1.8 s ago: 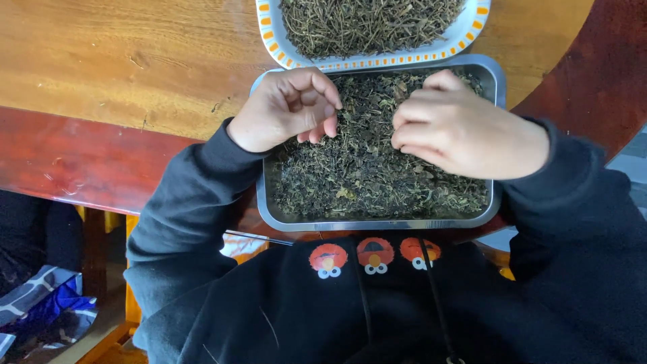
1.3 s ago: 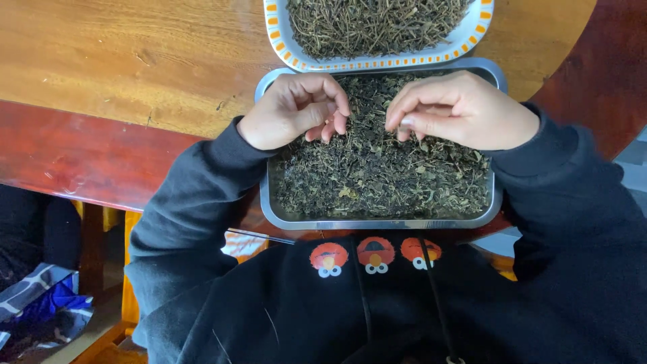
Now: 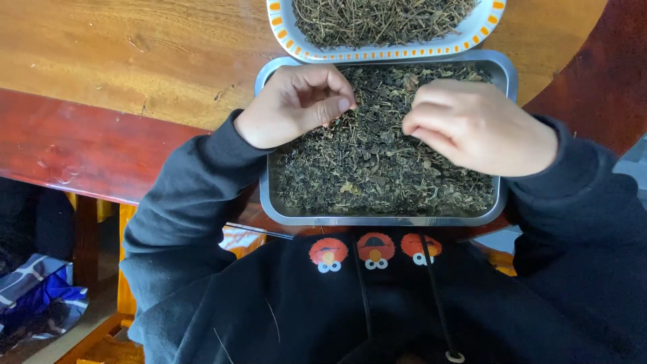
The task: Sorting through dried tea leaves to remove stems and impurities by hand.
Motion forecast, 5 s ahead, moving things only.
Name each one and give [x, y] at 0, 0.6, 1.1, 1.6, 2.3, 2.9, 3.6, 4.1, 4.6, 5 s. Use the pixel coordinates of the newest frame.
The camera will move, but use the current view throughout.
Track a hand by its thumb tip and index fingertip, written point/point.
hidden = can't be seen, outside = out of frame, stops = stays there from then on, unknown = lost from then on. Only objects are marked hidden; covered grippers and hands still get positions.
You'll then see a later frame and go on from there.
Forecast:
small bunch of dried tea stems: hidden hidden hidden [333, 125] [348, 134] [345, 130] hidden hidden hidden hidden
left hand: [350, 105]/[352, 107] [347, 108]/[356, 108] [352, 128]/[357, 130] [354, 126]/[358, 127] [361, 125]/[359, 129] [367, 125]/[370, 124] [358, 50]/[355, 70] [416, 137]/[407, 143] [403, 142]/[409, 141] [410, 116]/[425, 99]
right hand: [411, 132]/[413, 131] [408, 155]/[413, 149] [451, 103]/[447, 111] [419, 147]/[407, 142] [417, 144]/[417, 144] [433, 30]/outside [421, 140]/[433, 147] [463, 92]/[455, 83] [468, 90]/[467, 91] [466, 89]/[468, 102]

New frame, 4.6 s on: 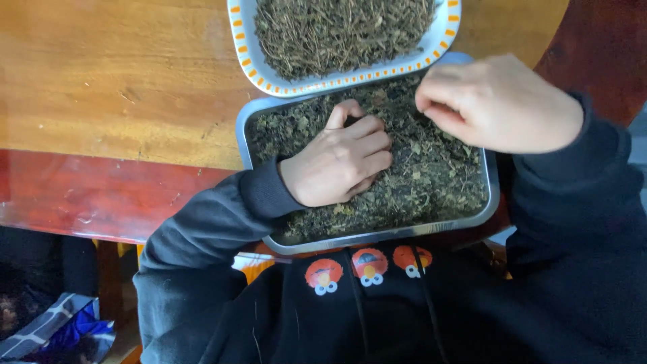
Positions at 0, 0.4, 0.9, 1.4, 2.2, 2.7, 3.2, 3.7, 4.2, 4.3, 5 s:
left hand: [374, 163]/[377, 163] [375, 140]/[385, 124] [372, 130]/[377, 120] [324, 74]/[337, 66] [336, 125]/[333, 107] [317, 122]/[320, 116] [340, 142]/[328, 122] [336, 168]/[335, 167] [332, 135]/[326, 129] [336, 142]/[332, 133] [327, 126]/[323, 127]
right hand: [430, 108]/[429, 108] [433, 104]/[437, 116] [427, 109]/[432, 114] [401, 147]/[405, 136] [389, 144]/[393, 140] [357, 134]/[359, 120] [392, 72]/[394, 74] [382, 153]/[376, 151] [363, 115]/[363, 114] [363, 119]/[362, 113] [404, 174]/[409, 167]

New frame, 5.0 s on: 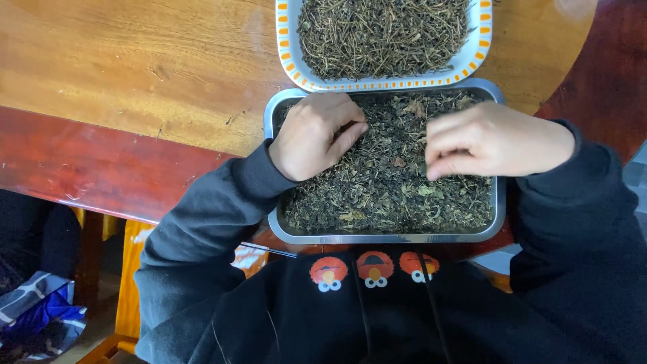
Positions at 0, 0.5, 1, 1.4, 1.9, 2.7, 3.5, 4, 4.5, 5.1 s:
left hand: [365, 123]/[359, 124] [366, 127]/[362, 127] [368, 130]/[363, 131] [370, 127]/[361, 134] [364, 118]/[358, 127] [366, 125]/[358, 133] [369, 122]/[361, 134] [369, 129]/[358, 135] [367, 127]/[357, 135] [358, 53]/[366, 24]
right hand: [431, 179]/[435, 173] [412, 134]/[416, 134] [415, 103]/[410, 93] [413, 112]/[407, 120] [413, 115]/[410, 121] [416, 124]/[419, 123] [427, 112]/[424, 111] [420, 144]/[422, 149] [423, 129]/[426, 120] [427, 145]/[446, 148]

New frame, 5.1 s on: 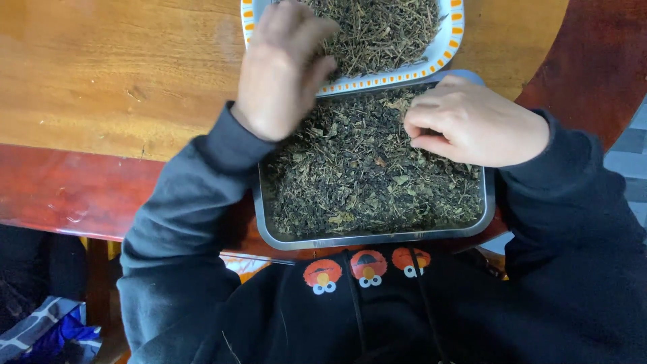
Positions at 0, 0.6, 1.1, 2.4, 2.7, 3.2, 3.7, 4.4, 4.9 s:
left hand: [326, 55]/[328, 26] [400, 122]/[395, 127] [350, 103]/[355, 104] [359, 118]/[371, 115] [357, 118]/[368, 112] [360, 112]/[370, 108] [344, 88]/[346, 84] [364, 143]/[361, 142] [361, 148]/[356, 139]
right hand: [408, 141]/[427, 142] [428, 137]/[425, 123] [397, 146]/[399, 144] [412, 58]/[404, 45] [394, 118]/[393, 112] [402, 117]/[406, 119] [394, 123]/[401, 126] [394, 128]/[397, 117] [397, 116]/[404, 120]

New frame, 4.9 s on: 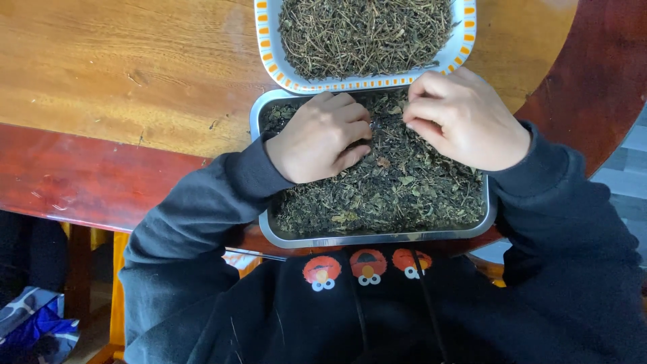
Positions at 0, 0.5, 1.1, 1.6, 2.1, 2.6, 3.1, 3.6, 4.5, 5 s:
left hand: [369, 148]/[364, 138] [372, 157]/[362, 144] [372, 150]/[354, 148] [361, 113]/[357, 120] [375, 149]/[383, 140] [382, 128]/[372, 128] [366, 110]/[358, 119] [363, 115]/[374, 97] [366, 112]/[376, 119] [375, 123]/[383, 131]
right hand: [406, 118]/[412, 122] [424, 86]/[424, 91] [429, 82]/[430, 60] [398, 135]/[395, 133] [404, 124]/[404, 126] [418, 90]/[412, 67] [404, 126]/[406, 130] [399, 148]/[388, 131] [398, 178]/[387, 166] [417, 169]/[408, 163]

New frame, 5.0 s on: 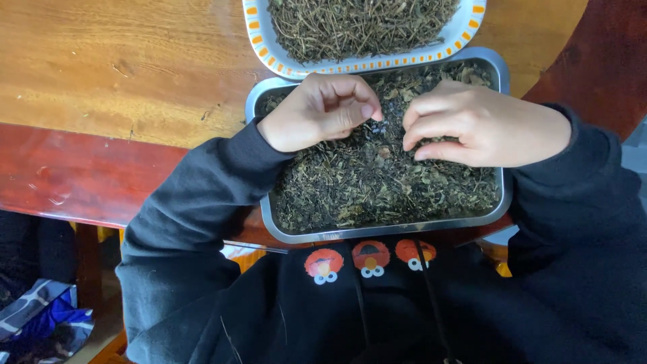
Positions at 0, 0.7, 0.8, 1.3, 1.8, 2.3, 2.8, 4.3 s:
left hand: [372, 111]/[380, 119] [399, 162]/[387, 177] [380, 155]/[385, 181] [371, 93]/[373, 105] [370, 96]/[376, 113] [393, 159]/[389, 163] [378, 161]/[367, 174] [372, 102]/[366, 107]
right hand: [419, 159]/[409, 152] [443, 94]/[440, 90] [436, 100]/[436, 83] [396, 177]/[367, 153] [419, 125]/[408, 115] [390, 118]/[397, 114] [418, 104]/[410, 107] [418, 98]/[413, 107]

